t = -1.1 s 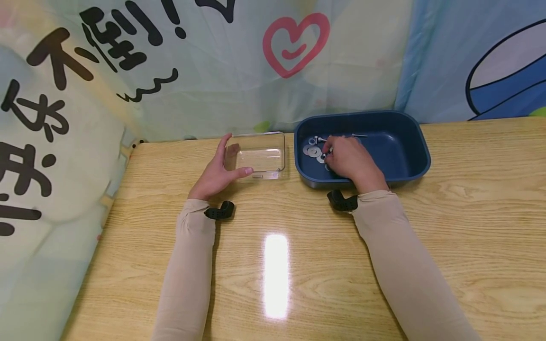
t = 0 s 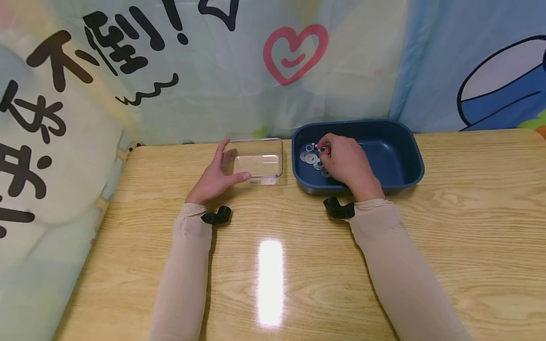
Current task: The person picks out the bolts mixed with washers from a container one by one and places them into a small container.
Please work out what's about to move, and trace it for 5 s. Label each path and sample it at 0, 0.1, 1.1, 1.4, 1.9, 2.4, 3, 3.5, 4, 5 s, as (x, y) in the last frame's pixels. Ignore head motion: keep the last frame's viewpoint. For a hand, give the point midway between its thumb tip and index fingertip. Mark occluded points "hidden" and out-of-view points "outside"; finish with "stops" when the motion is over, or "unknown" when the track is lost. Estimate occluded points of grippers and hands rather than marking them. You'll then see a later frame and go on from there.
slim silver bolt: (322, 150) (322, 149) (307, 145) (302, 146) (293, 148) (277, 156) (268, 162) (267, 166) stops
right hand: (336, 151) (335, 151) (323, 147) (318, 147) (307, 149) (295, 156) (284, 163) (283, 167) stops

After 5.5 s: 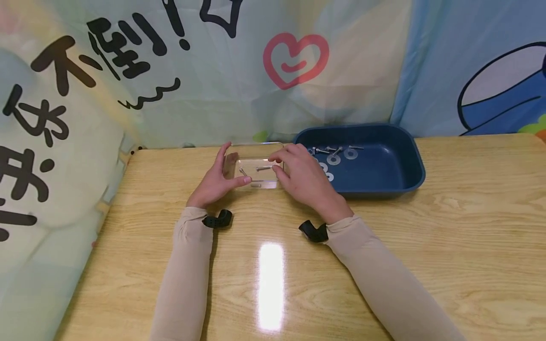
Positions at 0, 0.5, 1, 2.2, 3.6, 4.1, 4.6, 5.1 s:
right hand: (289, 165) (303, 154) (315, 151) (341, 150) (346, 159) stops

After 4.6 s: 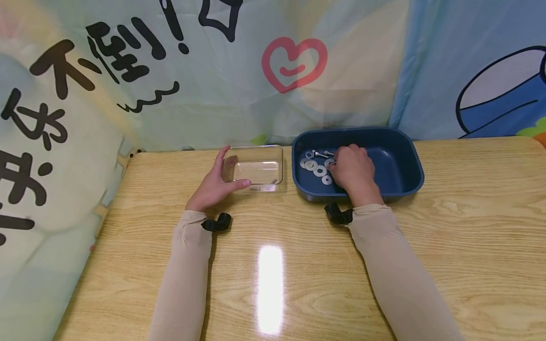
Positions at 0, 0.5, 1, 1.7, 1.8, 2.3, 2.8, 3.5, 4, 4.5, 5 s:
medium silver bolt: hidden hidden hidden hidden hidden (332, 156) (330, 152) (320, 152) (307, 154) (296, 157) (285, 162)
right hand: (346, 164) (346, 165) (348, 164) (349, 162) (349, 162) (350, 159) (348, 156) (336, 154) (322, 155) (312, 158) (301, 163)

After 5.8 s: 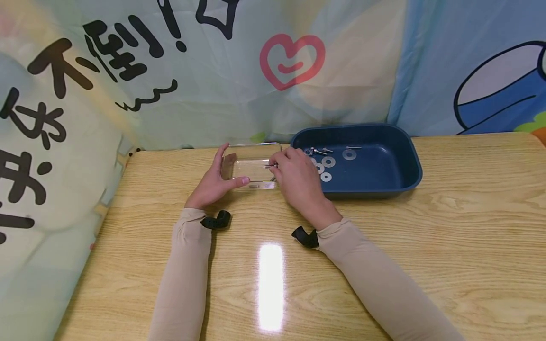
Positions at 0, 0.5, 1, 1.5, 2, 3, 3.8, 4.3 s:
medium silver bolt: (270, 167) (269, 171) (270, 173) (264, 178) (245, 176) stops
right hand: (288, 167) (287, 171) (288, 172) (288, 172) (288, 171) (295, 162) (304, 156) (313, 152)

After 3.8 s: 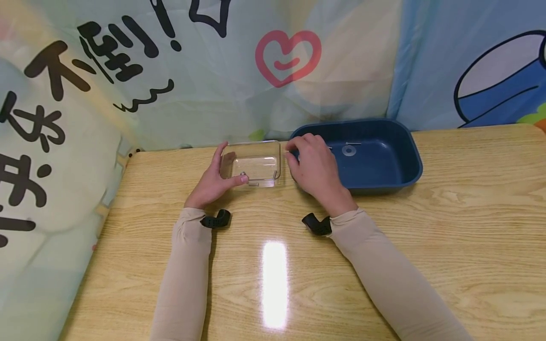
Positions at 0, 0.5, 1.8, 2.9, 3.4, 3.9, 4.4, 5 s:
large silver hex bolt: (317, 149) (317, 149) (317, 149) (317, 149) (316, 149) (316, 154) (317, 160) (316, 159)
right hand: (303, 153) (312, 149) (329, 147) (329, 152) (329, 154) (329, 158) stops

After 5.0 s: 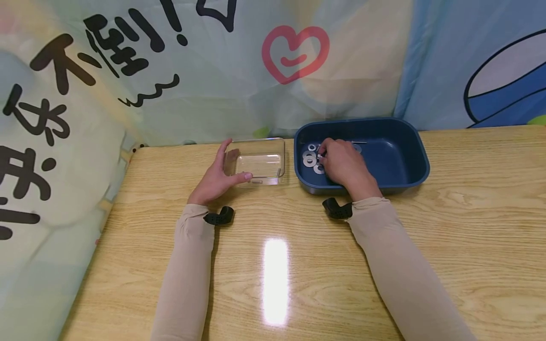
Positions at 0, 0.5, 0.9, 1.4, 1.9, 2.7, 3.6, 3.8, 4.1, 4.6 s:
large silver hex bolt: (322, 157) (321, 153) (321, 151) (320, 147) (313, 147) (289, 153) (268, 161) (266, 162) (263, 164) (263, 166)
right hand: (335, 157) (335, 153) (335, 150) (334, 148) (327, 149) (305, 154) (284, 161) stops

